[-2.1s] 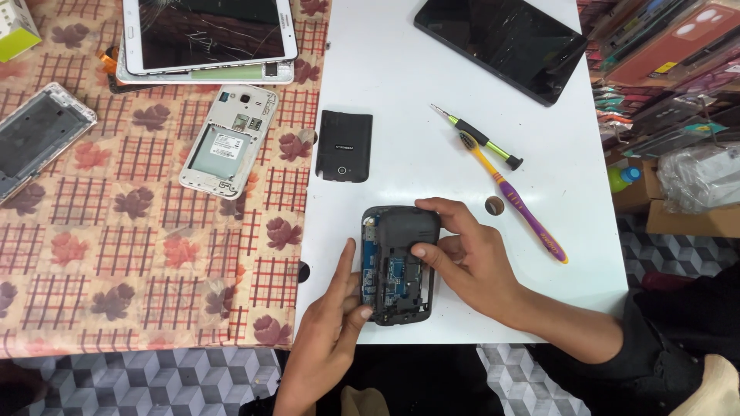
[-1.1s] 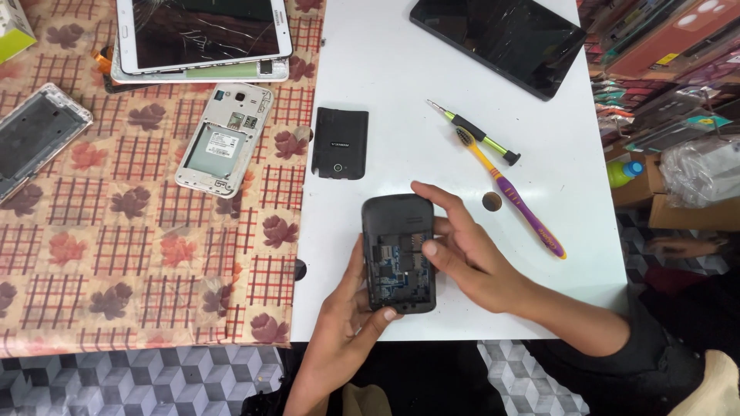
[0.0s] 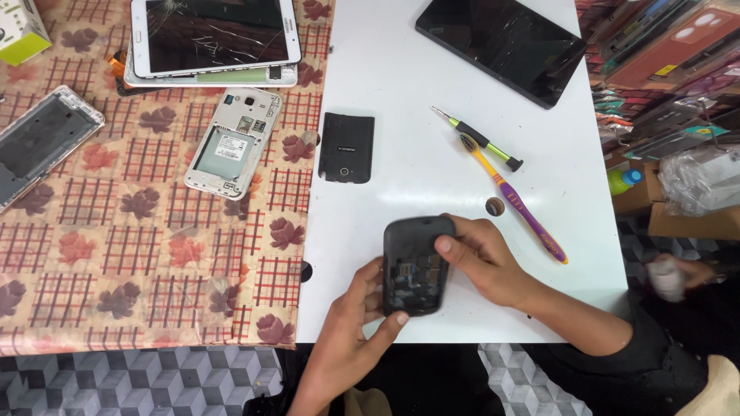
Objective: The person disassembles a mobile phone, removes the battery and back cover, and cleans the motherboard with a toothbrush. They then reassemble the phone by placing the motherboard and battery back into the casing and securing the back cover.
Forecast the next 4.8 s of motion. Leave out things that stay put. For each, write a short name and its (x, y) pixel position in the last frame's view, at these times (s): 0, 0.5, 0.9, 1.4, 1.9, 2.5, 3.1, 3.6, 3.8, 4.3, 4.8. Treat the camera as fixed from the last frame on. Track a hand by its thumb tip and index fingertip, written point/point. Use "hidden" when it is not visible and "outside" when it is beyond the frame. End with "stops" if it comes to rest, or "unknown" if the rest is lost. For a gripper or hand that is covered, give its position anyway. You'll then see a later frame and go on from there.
small black phone: (415, 266) (418, 282) (420, 285) (390, 246) (410, 192) (420, 193) (427, 185) (429, 186) (430, 185) (433, 184) (446, 181)
black battery cover: (347, 148) (347, 148) (347, 148) (347, 148) (351, 149) (423, 215) (430, 204) (428, 205) (430, 203) (435, 205) (444, 202)
left hand: (406, 308)/(387, 253) (402, 261)/(395, 263) (410, 271)/(402, 269) (387, 258)/(369, 225) (352, 221)/(359, 126) (418, 260)/(445, 170) (431, 254)/(445, 179) (432, 257)/(446, 172) (433, 258)/(447, 175) (429, 259)/(456, 181) (440, 256)/(456, 181)
right hand: (441, 243)/(421, 245) (430, 258)/(426, 270) (432, 259)/(424, 249) (421, 265)/(411, 253) (427, 222)/(416, 212) (439, 221)/(439, 182) (449, 236)/(444, 180) (452, 243)/(439, 180) (453, 217)/(440, 179) (470, 201)/(447, 174) (454, 224)/(461, 170)

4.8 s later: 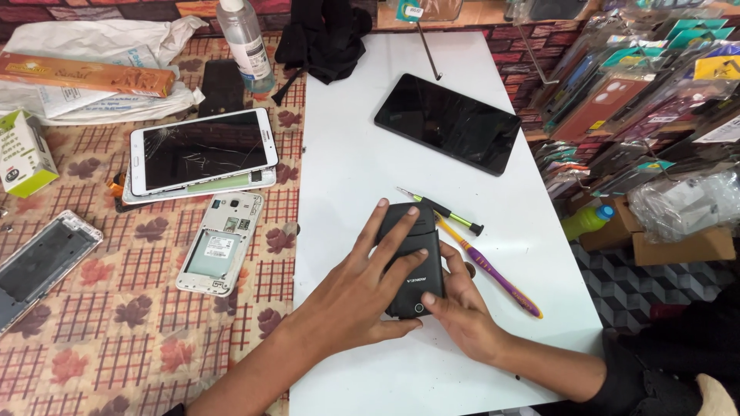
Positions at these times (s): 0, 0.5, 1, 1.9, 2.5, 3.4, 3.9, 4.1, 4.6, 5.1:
small black phone: (413, 258) (414, 263) (403, 273) (393, 284) (394, 281) (399, 268) (391, 269) (397, 266) (407, 257) (417, 263)
black battery cover: (415, 276) (413, 281) (404, 293) (395, 302) (394, 298) (404, 288) (399, 286) (405, 282) (412, 271) (417, 276)
left hand: (417, 331)/(418, 259) (403, 336)/(413, 221) (380, 260)/(385, 217) (368, 242)/(378, 239) (368, 242)/(378, 242) (407, 271)/(394, 246) (393, 260)/(384, 244) (399, 261)/(391, 246) (413, 278)/(409, 282) (403, 266)/(412, 295)
right hand: (426, 297)/(428, 243) (408, 327)/(454, 227) (407, 345)/(430, 250) (401, 347)/(405, 300) (399, 344)/(401, 312) (409, 329)/(416, 272) (435, 299)/(423, 320) (438, 295)/(435, 320) (446, 285)/(436, 313) (459, 282)/(445, 325)

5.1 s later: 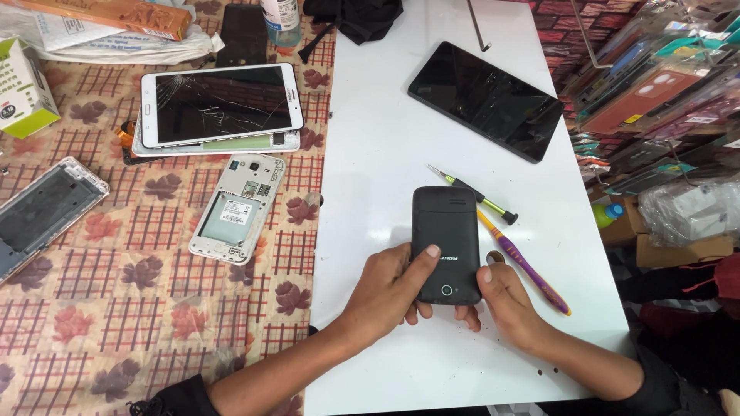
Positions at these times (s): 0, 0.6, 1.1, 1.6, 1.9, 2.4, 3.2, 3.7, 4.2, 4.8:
small black phone: (446, 245) (440, 263) (299, 176) (194, 205) (166, 207) (153, 219) stops
black battery cover: (446, 259) (435, 283) (293, 203) (183, 219) (158, 219) (141, 229) stops
white phone without back cover: (237, 208) (237, 208) (237, 208) (237, 208) (237, 208) (289, 242) (433, 310) (424, 287) (420, 281) (420, 281)
green and black screwdriver: (474, 194) (474, 194) (474, 194) (474, 194) (474, 194) (474, 194) (501, 169) (502, 278) (499, 306) (484, 320)
left hand: (434, 248)/(437, 278) (441, 261)/(440, 242) (313, 159)/(276, 155) (211, 179)/(178, 163) (183, 193)/(145, 167) (314, 216)/(273, 177) (420, 312)/(398, 246) (409, 288)/(384, 236) (407, 282)/(388, 228) (407, 282)/(385, 232)
right hand: (486, 268)/(463, 310) (444, 312)/(455, 320) (422, 333)/(437, 327) (420, 325)/(434, 322) (423, 320)/(436, 316) (481, 251)/(485, 250) (522, 190)/(523, 176) (501, 282)/(512, 254) (516, 319)/(527, 286) (507, 350)/(519, 321)

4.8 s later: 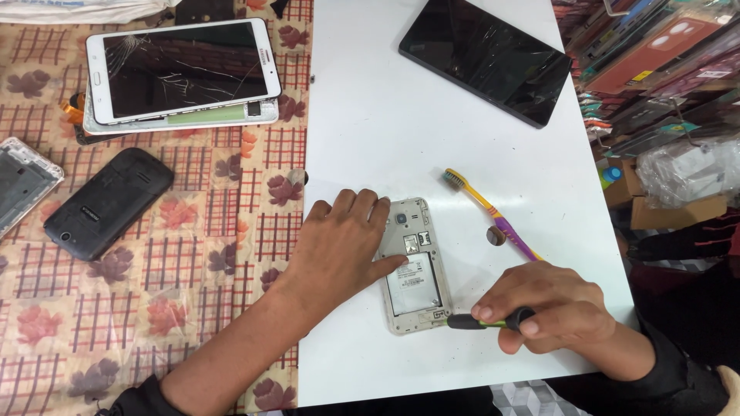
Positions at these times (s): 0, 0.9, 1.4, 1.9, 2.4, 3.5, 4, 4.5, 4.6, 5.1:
green and black screwdriver: (483, 321) (479, 330) (454, 336) (464, 333) (461, 330) (472, 331) (465, 332) (467, 333) (471, 333) (479, 324)
right hand: (506, 347)/(521, 317) (504, 357)/(522, 337) (446, 352)/(464, 358) (469, 335)/(472, 340) (472, 354)/(489, 347) (480, 336)/(491, 338) (469, 343)/(492, 348) (454, 348)/(479, 335) (456, 351)/(485, 331) (462, 334)/(486, 328)

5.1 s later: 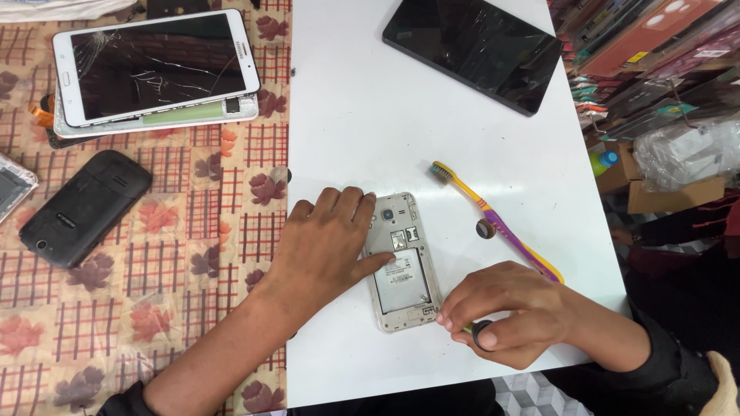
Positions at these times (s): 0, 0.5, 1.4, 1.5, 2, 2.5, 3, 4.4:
green and black screwdriver: (467, 327) (467, 327) (470, 317) (473, 317) (462, 316) (474, 314) (464, 318) (467, 305)
right hand: (454, 333)/(475, 329) (453, 329)/(478, 332) (475, 323)/(482, 327) (479, 316)/(481, 325) (462, 335)/(486, 332) (481, 314)/(490, 319) (469, 330)/(491, 325) (471, 314)/(477, 295)

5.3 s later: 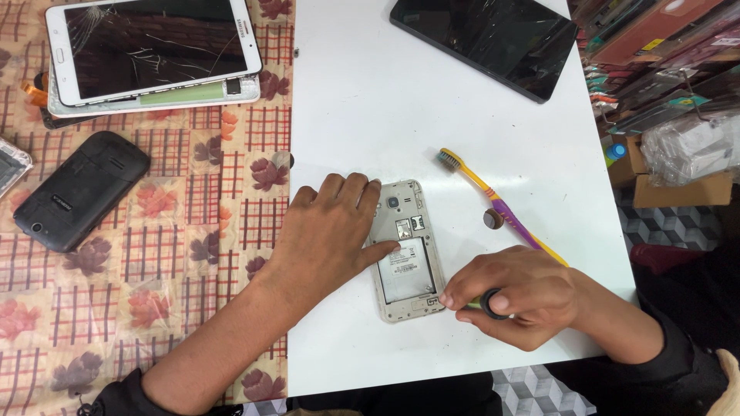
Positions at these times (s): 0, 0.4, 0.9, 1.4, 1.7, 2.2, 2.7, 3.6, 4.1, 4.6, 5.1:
green and black screwdriver: (475, 303) (471, 311) (465, 306) (472, 309) (477, 311) (511, 288) (506, 281) (470, 328) (468, 327) (463, 336) (473, 333)
left hand: (390, 254)/(363, 194) (390, 254)/(362, 195) (391, 255)/(363, 194) (388, 254)/(362, 194) (388, 253)/(361, 195) (423, 304)/(433, 266) (306, 200)/(342, 184) (282, 207)/(303, 200) (285, 205)/(304, 199) (320, 188)/(334, 175) (341, 205)/(350, 197)
right hand: (463, 312)/(486, 291) (475, 329)/(488, 324) (458, 320)/(473, 306) (465, 329)/(474, 310) (462, 320)/(485, 312) (473, 309)/(486, 279) (487, 307)/(505, 269) (448, 332)/(494, 324) (447, 330)/(486, 327) (443, 344)/(470, 349) (449, 348)/(476, 344)

